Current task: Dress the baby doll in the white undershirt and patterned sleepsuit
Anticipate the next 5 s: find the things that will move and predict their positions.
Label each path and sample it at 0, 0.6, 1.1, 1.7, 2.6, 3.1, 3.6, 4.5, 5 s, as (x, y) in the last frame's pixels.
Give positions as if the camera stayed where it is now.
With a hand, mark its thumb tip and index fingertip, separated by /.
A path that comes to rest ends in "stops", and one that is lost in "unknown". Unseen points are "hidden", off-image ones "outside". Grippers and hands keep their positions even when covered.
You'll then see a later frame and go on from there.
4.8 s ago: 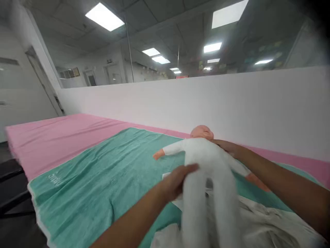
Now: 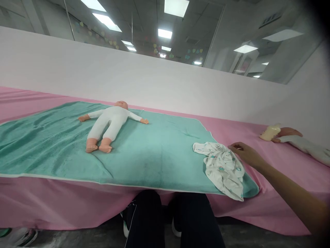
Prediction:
white patterned baby shirt: (219, 156) (224, 110) (176, 179) outside hidden hidden hidden (162, 180) (187, 173)
right hand: (230, 149)/(230, 149) (242, 99)/(240, 103) (212, 161)/(206, 163) outside unknown

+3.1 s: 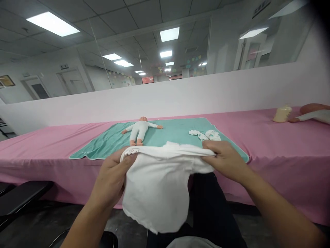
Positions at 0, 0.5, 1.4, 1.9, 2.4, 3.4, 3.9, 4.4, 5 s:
white patterned baby shirt: (159, 183) (171, 193) (172, 154) (188, 150) (175, 137) (179, 136) (174, 135) stops
left hand: (137, 155)/(140, 161) (168, 154)/(166, 154) (159, 143)/(155, 149) (181, 137)/(178, 142) (165, 125)/(161, 127) (175, 130)/(175, 128) (160, 131)/(157, 133) (163, 124)/(161, 125) (157, 127)/(156, 125)
right hand: (205, 156)/(213, 160) (172, 165)/(172, 159) (189, 143)/(187, 144) (209, 138)/(207, 139) (187, 123)/(188, 128) (194, 129)/(195, 128) (184, 128)/(183, 126) (167, 134)/(166, 132) (165, 133)/(164, 130)

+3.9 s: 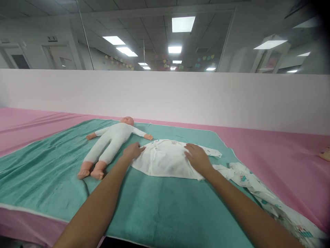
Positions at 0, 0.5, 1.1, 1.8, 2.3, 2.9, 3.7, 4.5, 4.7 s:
white patterned baby shirt: (168, 158) (169, 154) (168, 156) (170, 155) (166, 159) (166, 156) (170, 158) (176, 155) (171, 158)
left hand: (145, 147)/(140, 148) (150, 139)/(146, 140) (140, 139)/(140, 135) (146, 136)/(150, 140) (155, 152)/(152, 142) (148, 150)/(154, 146) (149, 141)/(149, 147) (159, 150)/(159, 144) (160, 152)/(157, 144)
right hand: (187, 152)/(184, 147) (154, 155)/(154, 151) (152, 151)/(152, 145) (154, 150)/(155, 141) (162, 144)/(160, 138) (171, 155)/(174, 152) (197, 146)/(194, 145) (159, 158)/(160, 152) (166, 151)/(170, 145)

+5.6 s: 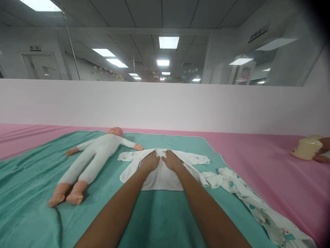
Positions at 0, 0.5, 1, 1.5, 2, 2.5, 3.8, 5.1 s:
baby doll with white cloth body: (106, 145) (106, 145) (106, 145) (106, 145) (106, 145) (106, 145) (103, 145) (170, 161)
left hand: (159, 156)/(156, 151) (158, 155)/(154, 151) (163, 161)/(159, 155) (153, 158)/(148, 158) (164, 163)/(160, 157) (164, 169)/(160, 162) (87, 148)/(94, 147) (166, 177)/(158, 163)
right hand: (162, 156)/(166, 151) (169, 156)/(171, 152) (170, 157)/(170, 151) (164, 163)/(167, 156) (165, 161)/(167, 155) (165, 165)/(168, 157) (112, 140)/(114, 141) (183, 160)/(180, 157)

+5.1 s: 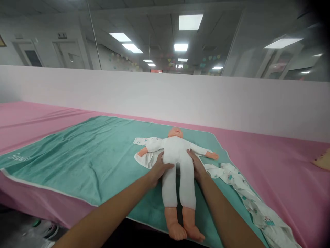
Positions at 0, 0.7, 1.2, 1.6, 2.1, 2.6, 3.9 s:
baby doll with white cloth body: (176, 150) (170, 148) (179, 148) (185, 149) (183, 149) (180, 148) (167, 147)
white patterned baby shirt: (153, 156) (157, 155) (159, 159) (156, 153) (158, 152) (157, 151) (150, 142)
left hand: (172, 162)/(166, 150) (150, 144)/(150, 145) (145, 142)/(148, 142) (156, 137)/(159, 138) (155, 138)/(153, 139) (159, 138)/(157, 139) (165, 139)/(165, 140)
right hand: (188, 150)/(186, 148) (151, 146)/(153, 141) (153, 146)/(158, 145) (159, 144)/(161, 143) (196, 147)/(198, 155) (184, 149)/(187, 149) (172, 150)/(173, 147)

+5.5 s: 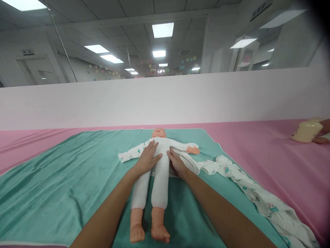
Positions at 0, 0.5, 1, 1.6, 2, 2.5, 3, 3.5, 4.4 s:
baby doll with white cloth body: (160, 149) (158, 146) (157, 147) (153, 146) (160, 147) (161, 153) (158, 154) (156, 153) (157, 148)
white patterned baby shirt: (178, 160) (179, 163) (177, 162) (181, 159) (181, 159) (167, 153) (159, 152) (156, 152) (159, 147)
left hand: (162, 156)/(160, 145) (179, 147)/(183, 141) (174, 142)/(177, 142) (172, 143)/(173, 141) (182, 145)/(183, 143) (150, 142)/(151, 142) (150, 160)/(150, 161) (142, 157)/(144, 158) (149, 160)/(150, 152)
right hand: (167, 151)/(168, 145) (168, 157)/(164, 151) (185, 148)/(185, 150) (197, 140)/(195, 141) (185, 149)/(179, 141) (172, 158)/(167, 155) (163, 166)/(164, 149) (155, 172)/(151, 169) (169, 156)/(173, 144)

